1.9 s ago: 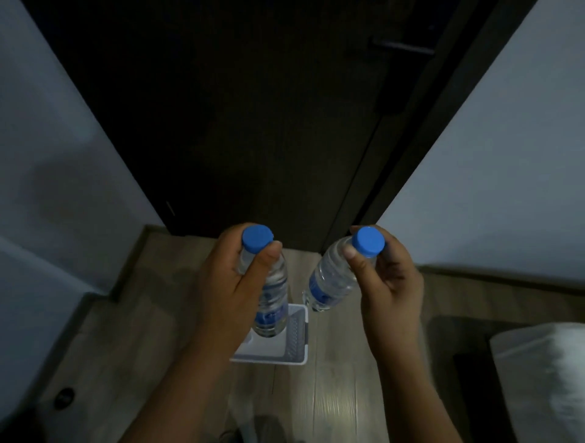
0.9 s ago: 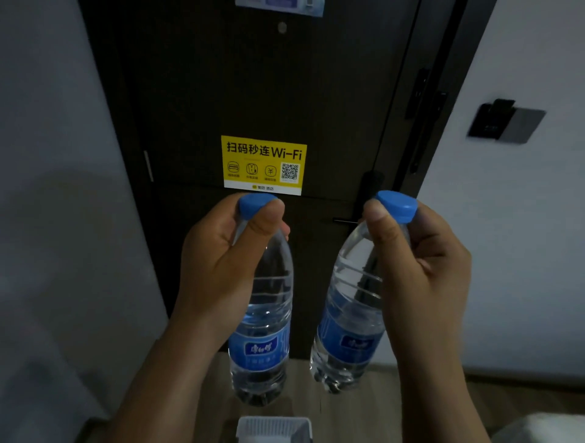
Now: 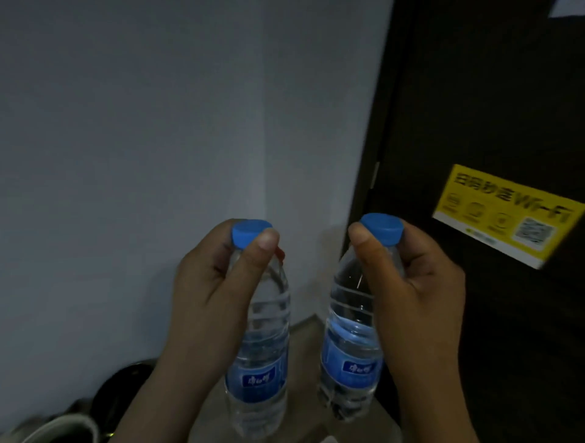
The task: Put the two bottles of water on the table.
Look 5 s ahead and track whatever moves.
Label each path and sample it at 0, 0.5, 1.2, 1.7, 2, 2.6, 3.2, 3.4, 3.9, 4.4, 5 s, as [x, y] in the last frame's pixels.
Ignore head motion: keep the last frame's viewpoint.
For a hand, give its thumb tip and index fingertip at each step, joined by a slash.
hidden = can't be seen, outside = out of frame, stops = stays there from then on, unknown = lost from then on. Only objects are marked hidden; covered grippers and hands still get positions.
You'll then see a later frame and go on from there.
blue-capped water bottle: [358, 318] outside hidden hidden hidden hidden hidden hidden hidden hidden hidden
right hand: [365, 234]/[355, 219] outside unknown

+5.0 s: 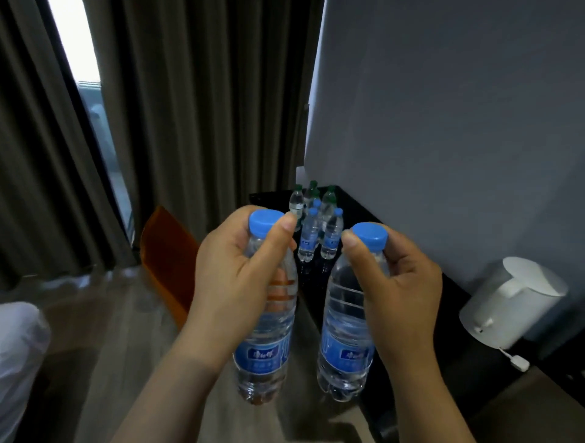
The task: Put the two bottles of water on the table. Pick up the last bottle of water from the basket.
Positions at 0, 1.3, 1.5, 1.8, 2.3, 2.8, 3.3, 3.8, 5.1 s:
blue-capped water bottle: [267, 309] [314, 179] [319, 188] [326, 209] [333, 228] stops
blue-capped water bottle: [351, 312] [339, 177] [340, 186] [341, 199] [347, 217] [346, 228] [347, 226] [349, 237] [351, 237]
left hand: [285, 213]/[290, 238] [327, 165]/[324, 174] [332, 180]/[330, 186] [338, 210]/[336, 211] [342, 231]/[342, 228] [342, 232]/[341, 229] [341, 232]/[341, 229] [342, 232]/[342, 229] [340, 256]/[350, 253]
right hand: [349, 235]/[349, 231] [342, 175]/[348, 168] [343, 185]/[349, 183] [345, 202]/[349, 198] [349, 223]/[354, 217] [348, 235]/[355, 227] [351, 233]/[355, 223] [353, 240]/[363, 234] [345, 282]/[361, 284]

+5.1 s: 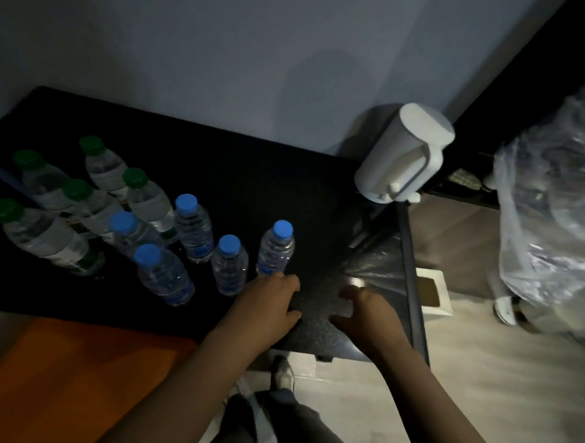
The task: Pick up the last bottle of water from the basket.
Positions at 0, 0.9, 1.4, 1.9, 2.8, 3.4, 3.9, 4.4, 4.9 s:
left hand: [307, 305]/[307, 279] [575, 435]/[570, 408] outside outside outside outside outside outside outside
right hand: [326, 315]/[335, 291] outside outside outside outside outside outside outside outside

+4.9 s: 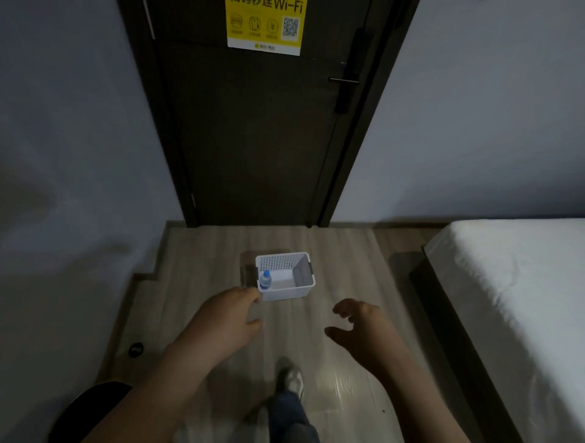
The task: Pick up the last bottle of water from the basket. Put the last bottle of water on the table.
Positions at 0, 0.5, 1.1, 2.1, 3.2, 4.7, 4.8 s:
blue-capped water bottle: [265, 279] [265, 279] [265, 279] [266, 276] [267, 225] [238, 359] [263, 419]
left hand: [267, 315]/[265, 297] [282, 225]/[275, 220] [243, 235]/[238, 235] [240, 284]/[237, 281] [241, 230]/[236, 229] outside outside
right hand: [322, 328]/[329, 306] [322, 226]/[321, 216] [284, 230]/[285, 225] [264, 275]/[266, 270] [270, 223]/[271, 214] [241, 349]/[228, 354] [266, 411]/[252, 422]

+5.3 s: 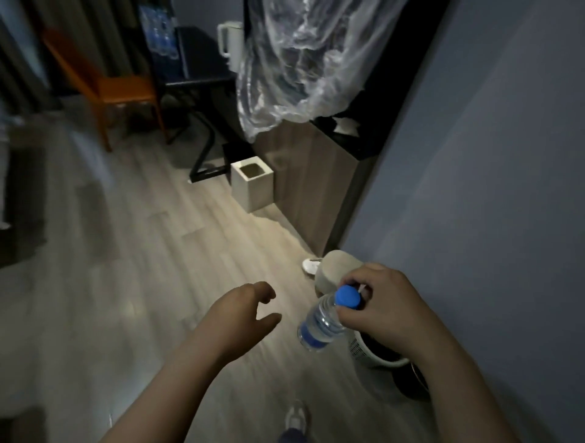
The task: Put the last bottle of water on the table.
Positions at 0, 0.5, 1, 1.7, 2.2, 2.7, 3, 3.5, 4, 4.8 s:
blue-capped water bottle: [325, 319] [256, 206] [182, 151] [101, 27] outside outside outside outside outside [145, 10]
left hand: [283, 310]/[279, 288] [221, 223]/[212, 211] [145, 157]/[138, 150] [84, 42]/[78, 34] outside outside outside outside outside outside
right hand: [338, 312]/[337, 296] [256, 200]/[254, 188] [180, 141]/[180, 135] [99, 11]/[100, 8] outside outside outside outside outside [150, 3]/[152, 3]

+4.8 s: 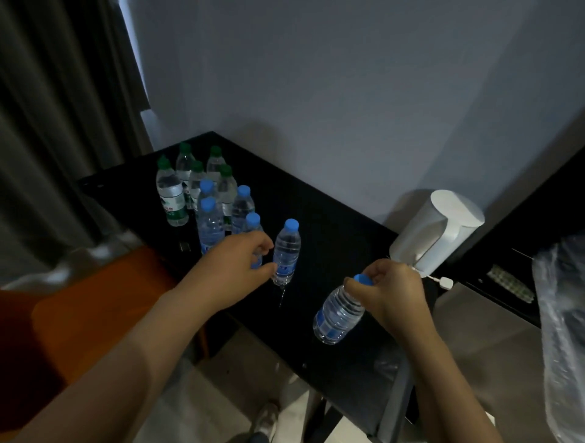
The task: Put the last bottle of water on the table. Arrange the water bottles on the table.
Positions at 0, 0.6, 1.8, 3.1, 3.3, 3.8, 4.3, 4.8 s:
blue-capped water bottle: [287, 253] [287, 251] [288, 260] [334, 212] [336, 210] [342, 207] stops
blue-capped water bottle: [340, 311] [334, 269] [328, 273] [374, 217] [381, 207] [388, 203] [386, 206] [387, 199]
left hand: [279, 264]/[276, 246] [300, 226]/[299, 205] [293, 233]/[296, 228] [349, 185]/[351, 180] [351, 183]/[354, 177] [355, 180]/[358, 174] stops
right hand: [345, 279]/[358, 279] [339, 255]/[352, 264] [335, 268]/[349, 257] [378, 208]/[383, 206] [388, 199]/[393, 200] [394, 195]/[399, 196] [392, 198]/[398, 198] [396, 196]/[403, 193]

